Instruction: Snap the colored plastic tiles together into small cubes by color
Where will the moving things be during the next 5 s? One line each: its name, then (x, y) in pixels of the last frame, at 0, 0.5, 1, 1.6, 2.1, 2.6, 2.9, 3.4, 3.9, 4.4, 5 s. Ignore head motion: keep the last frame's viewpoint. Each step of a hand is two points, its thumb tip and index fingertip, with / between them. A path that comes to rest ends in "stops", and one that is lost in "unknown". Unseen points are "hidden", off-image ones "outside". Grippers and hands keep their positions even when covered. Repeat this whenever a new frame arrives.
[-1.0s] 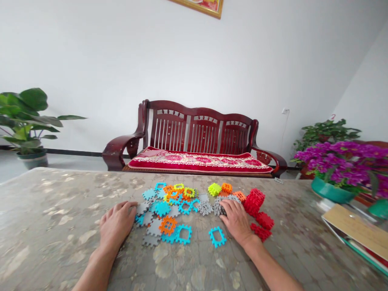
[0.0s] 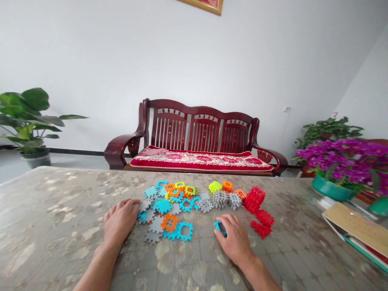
blue open-frame tile: (220, 228) (229, 218) stops
blue open-frame tile: (184, 231) (184, 231) (184, 231) (186, 230) (189, 229) (194, 234) (194, 232) (198, 222) (196, 227) (195, 232) (207, 220)
joined blue and gray solid tiles: (164, 235) (164, 235) (164, 235) (164, 235) (168, 233) (174, 243) (176, 243) (173, 250) stops
left hand: (136, 205)/(139, 203) (137, 205)/(139, 203) (136, 205)/(139, 203) (136, 206)/(140, 203) (136, 205)/(140, 204) (136, 205)/(140, 203) (136, 206)/(140, 203) (142, 200)/(147, 196) (140, 202)/(146, 198) stops
right hand: (219, 229)/(216, 223) (229, 220)/(229, 218) (219, 227)/(215, 225) (187, 236)/(185, 219) (191, 233)/(188, 219) (199, 236)/(186, 233) (200, 237)/(186, 227) (196, 221)/(193, 219) (195, 229)/(194, 216) (196, 238)/(193, 224) (207, 224)/(208, 207)

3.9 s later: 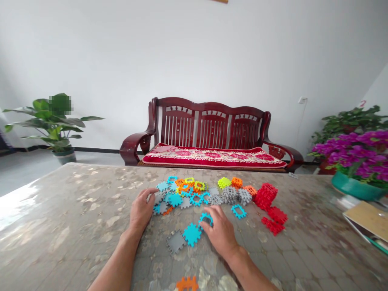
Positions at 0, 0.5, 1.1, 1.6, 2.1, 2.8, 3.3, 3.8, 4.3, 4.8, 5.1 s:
blue open-frame tile: (206, 220) (205, 225) (216, 214) (233, 205) (237, 206) (236, 208) stops
right hand: (205, 221)/(203, 209) (206, 230)/(203, 217) (216, 217)/(218, 202) (232, 207)/(237, 196) (237, 207)/(241, 199) (237, 209)/(240, 201) (237, 209)/(239, 201) (236, 210)/(238, 204) (235, 210)/(237, 204) stops

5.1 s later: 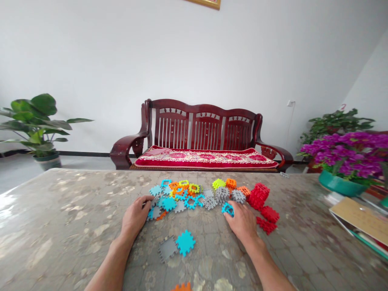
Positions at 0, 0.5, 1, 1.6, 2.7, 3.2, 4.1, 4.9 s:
blue open-frame tile: (228, 209) (203, 247) (203, 247) (210, 224) (224, 210) (229, 209) (226, 212) (226, 212)
right hand: (229, 212)/(229, 204) (227, 209)/(222, 208) (203, 254)/(198, 226) (211, 229)/(207, 215) (224, 213)/(222, 198) (229, 211)/(227, 198) (225, 213)/(224, 207) (224, 211)/(222, 206)

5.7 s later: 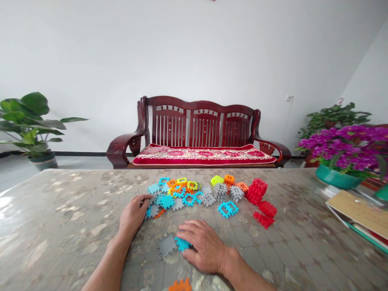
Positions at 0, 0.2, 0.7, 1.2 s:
joined blue and gray solid tiles: (176, 244) (178, 241) (181, 236) (181, 237)
right hand: (183, 256)/(175, 237) (185, 253)/(177, 236) (188, 246)/(181, 232) (188, 246)/(181, 232)

